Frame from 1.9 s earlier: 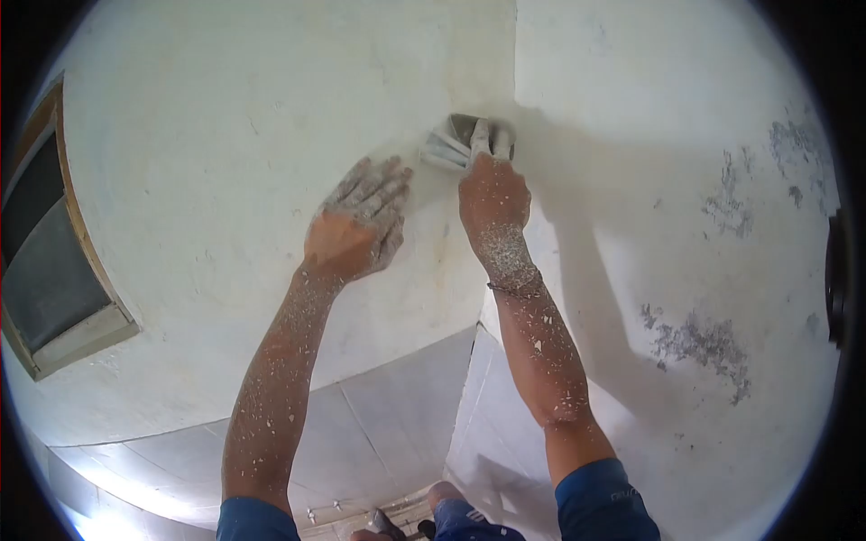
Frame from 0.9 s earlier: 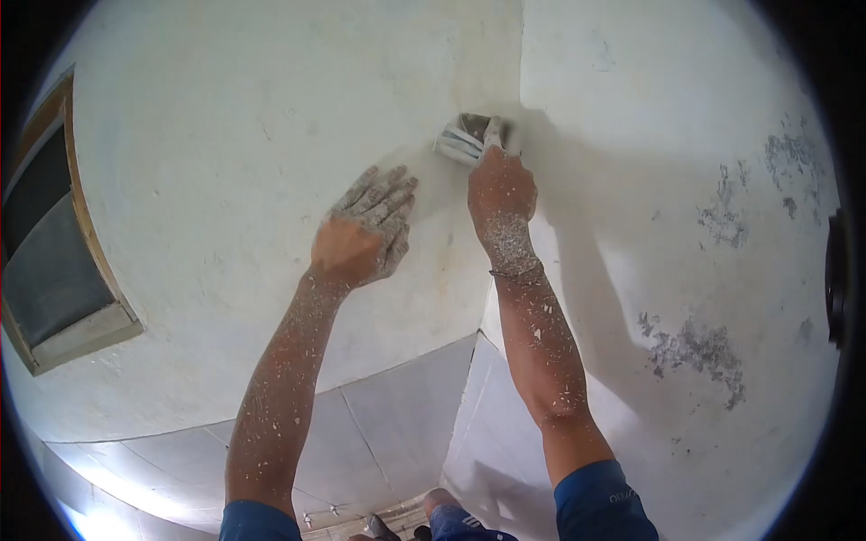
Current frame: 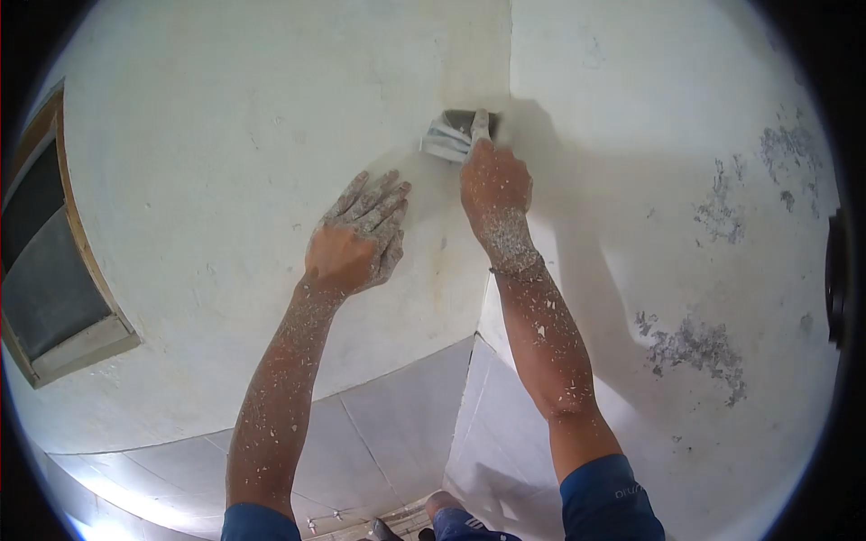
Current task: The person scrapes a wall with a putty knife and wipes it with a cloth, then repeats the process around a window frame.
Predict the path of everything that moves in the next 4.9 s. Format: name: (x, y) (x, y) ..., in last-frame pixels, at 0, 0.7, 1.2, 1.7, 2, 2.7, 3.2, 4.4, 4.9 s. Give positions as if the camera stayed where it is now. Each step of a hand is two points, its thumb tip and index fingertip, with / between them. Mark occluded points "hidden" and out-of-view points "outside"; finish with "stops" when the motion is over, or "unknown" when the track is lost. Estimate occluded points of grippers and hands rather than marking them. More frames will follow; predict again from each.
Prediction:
putty knife with yellow handle: (472, 126) (465, 137) (463, 356) (417, 447) (377, 473) (379, 486) (435, 463) (212, 421) (289, 469)
dusty gray cloth: (447, 141) (440, 155) (449, 366) (433, 450) (400, 471) (426, 465) (464, 474) (338, 293) (313, 249)
left hand: (392, 226)/(404, 200) (391, 229)/(405, 204) (392, 258)/(409, 227) (426, 510)/(423, 496) (417, 515)/(416, 506) (390, 524)/(387, 514) (444, 498)/(444, 497) (243, 467)/(209, 442) (310, 506)/(295, 494)
right hand: (473, 156)/(492, 116) (476, 154)/(481, 132) (473, 378)/(470, 359) (416, 458)/(413, 460) (384, 479)/(388, 487) (400, 475)/(396, 479) (425, 487)/(419, 466) (324, 286)/(323, 273) (304, 233)/(307, 218)

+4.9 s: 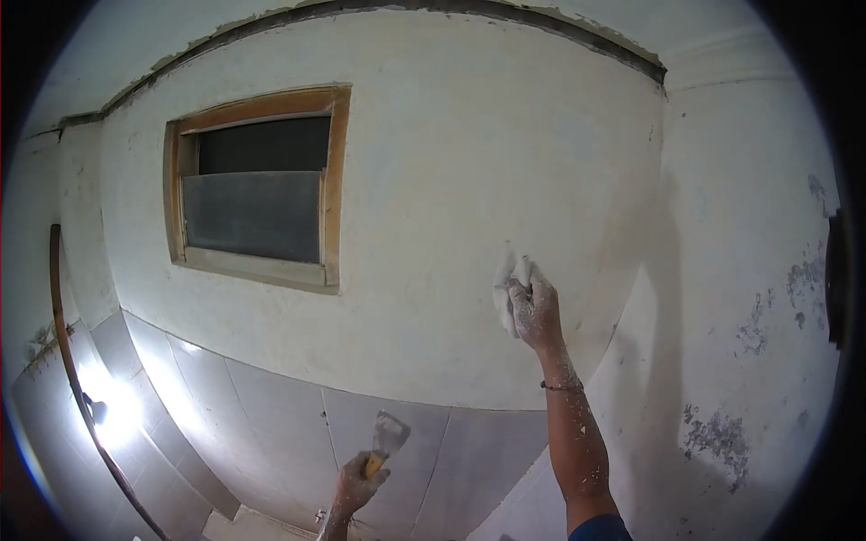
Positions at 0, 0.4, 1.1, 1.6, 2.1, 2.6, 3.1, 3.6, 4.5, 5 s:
putty knife with yellow handle: (388, 437) (389, 347) (396, 259) (406, 239) (420, 250) (425, 255) (432, 250) (433, 245) (366, 261) (361, 270)
dusty gray cloth: (511, 291) (543, 211) (507, 169) (487, 156) (489, 157) (487, 160) (488, 161) (487, 163) (476, 170) (475, 169)
left hand: (384, 470)/(378, 457) (390, 388)/(362, 345) (394, 297)/(386, 255) (408, 278)/(397, 238) (430, 282)/(410, 251) (433, 289)/(417, 253) (438, 279)/(421, 247) (441, 281)/(424, 247) (371, 295)/(357, 264) (367, 295)/(350, 264)
right hand: (512, 279)/(514, 272) (549, 222)/(550, 207) (504, 196)/(495, 166) (476, 178)/(467, 151) (474, 181)/(466, 156) (474, 185)/(467, 159) (475, 183)/(468, 158) (478, 186)/(471, 162) (467, 193)/(453, 171) (468, 189)/(456, 168)

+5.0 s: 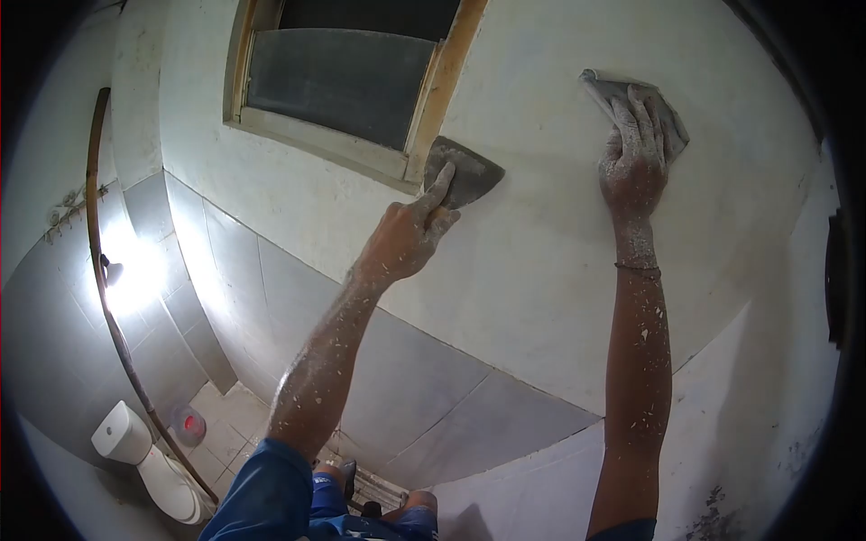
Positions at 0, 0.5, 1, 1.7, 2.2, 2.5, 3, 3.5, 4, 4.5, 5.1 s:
putty knife with yellow handle: (457, 176) (457, 162) (470, 157) (478, 167) (482, 164) (477, 172) (483, 146) (486, 123) (488, 111) (471, 146) (484, 117)
left hand: (455, 210)/(444, 164) (451, 200)/(454, 145) (447, 203)/(463, 133) (458, 209)/(475, 135) (490, 212)/(465, 150) (469, 209)/(465, 139) (466, 206)/(466, 133) (476, 181)/(473, 111) (493, 175)/(469, 106) (449, 186)/(458, 117) (454, 164)/(484, 93)

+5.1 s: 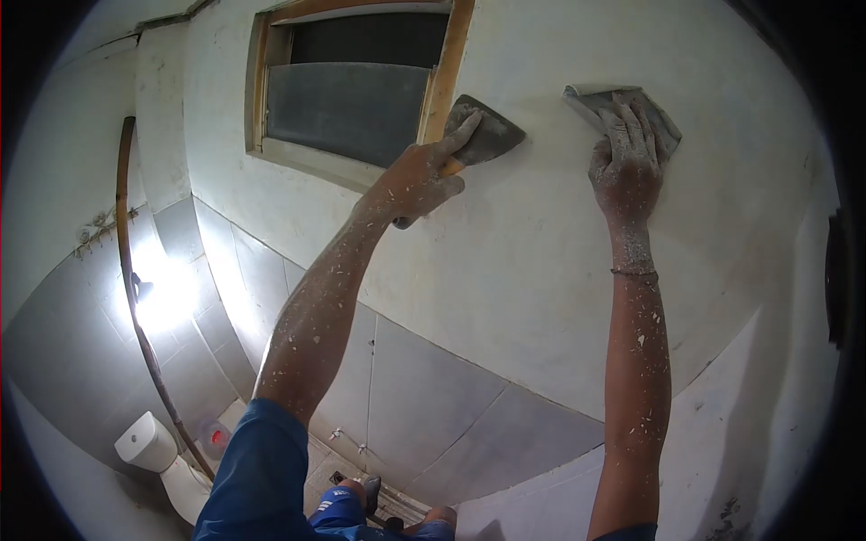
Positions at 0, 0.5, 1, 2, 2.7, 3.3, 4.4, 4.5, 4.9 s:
putty knife with yellow handle: (476, 135) (477, 49) (455, 101) (402, 96) (438, 81) (429, 69) (448, 83) (447, 90) (391, 245)
left hand: (453, 182)/(474, 112) (463, 102)/(462, 49) (433, 155)/(439, 93) (419, 112)/(423, 115) (434, 95)/(436, 85) (427, 75)/(438, 59) (444, 96)/(449, 77) (445, 103)/(450, 84) (408, 258)/(407, 254)

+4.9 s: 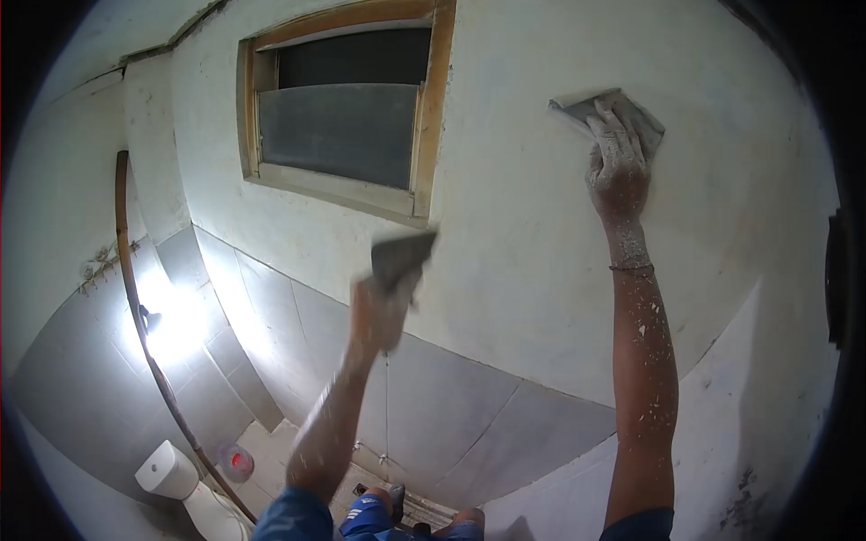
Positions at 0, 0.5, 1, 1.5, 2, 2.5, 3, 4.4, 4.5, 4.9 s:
putty knife with yellow handle: (399, 261) (401, 413) (419, 407) (482, 386) (589, 246) (620, 296) (623, 263) (634, 213) (647, 245) (645, 248)
dusty gray cloth: (612, 122) (419, 398) (437, 439) (430, 411) (440, 270) (535, 221) (532, 210) (546, 198) (559, 180) (570, 163)
left hand: (416, 272)/(414, 268) (410, 421)/(412, 410) (424, 415)/(431, 415) (433, 419)/(431, 398) (448, 272)/(418, 231) (535, 229)/(535, 183) (558, 240)/(539, 180) (578, 232)/(550, 158) (591, 209)/(571, 132) (591, 189)/(595, 148)
right hand: (602, 142)/(592, 118) (424, 411)/(411, 400) (414, 463)/(434, 422) (484, 435)/(495, 397) (610, 288)/(593, 233) (623, 334)/(632, 283) (625, 297)/(636, 248) (645, 261)/(647, 201) (652, 284)/(657, 224) (648, 284)/(658, 230)

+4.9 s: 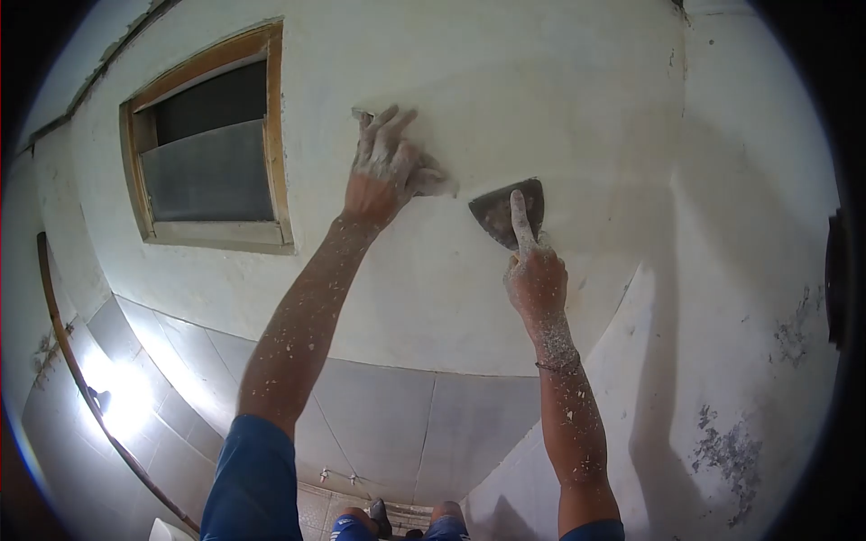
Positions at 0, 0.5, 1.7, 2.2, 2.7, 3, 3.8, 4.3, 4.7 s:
putty knife with yellow handle: (511, 216) (511, 216) (525, 265) (525, 286) (528, 288) (528, 288) (462, 282) (333, 208) (332, 228)
dusty gray cloth: (405, 156) (386, 149) (420, 125) (424, 201) (365, 161) (342, 189) (312, 223) (295, 240) (290, 243)
left hand: (435, 174)/(425, 134) (398, 176)/(401, 157) (434, 146)/(444, 106) (427, 212)/(442, 177) (380, 182)/(377, 153) (341, 204)/(344, 169) (315, 243)/(297, 213) (303, 263)/(286, 234) (297, 266)/(289, 253)
right hand: (525, 251)/(520, 194) (522, 248)/(521, 194) (516, 297)/(535, 246) (517, 320)/(535, 271) (520, 316)/(536, 269) (512, 313)/(533, 268) (467, 314)/(470, 260) (371, 221)/(332, 191) (358, 241)/(351, 229)

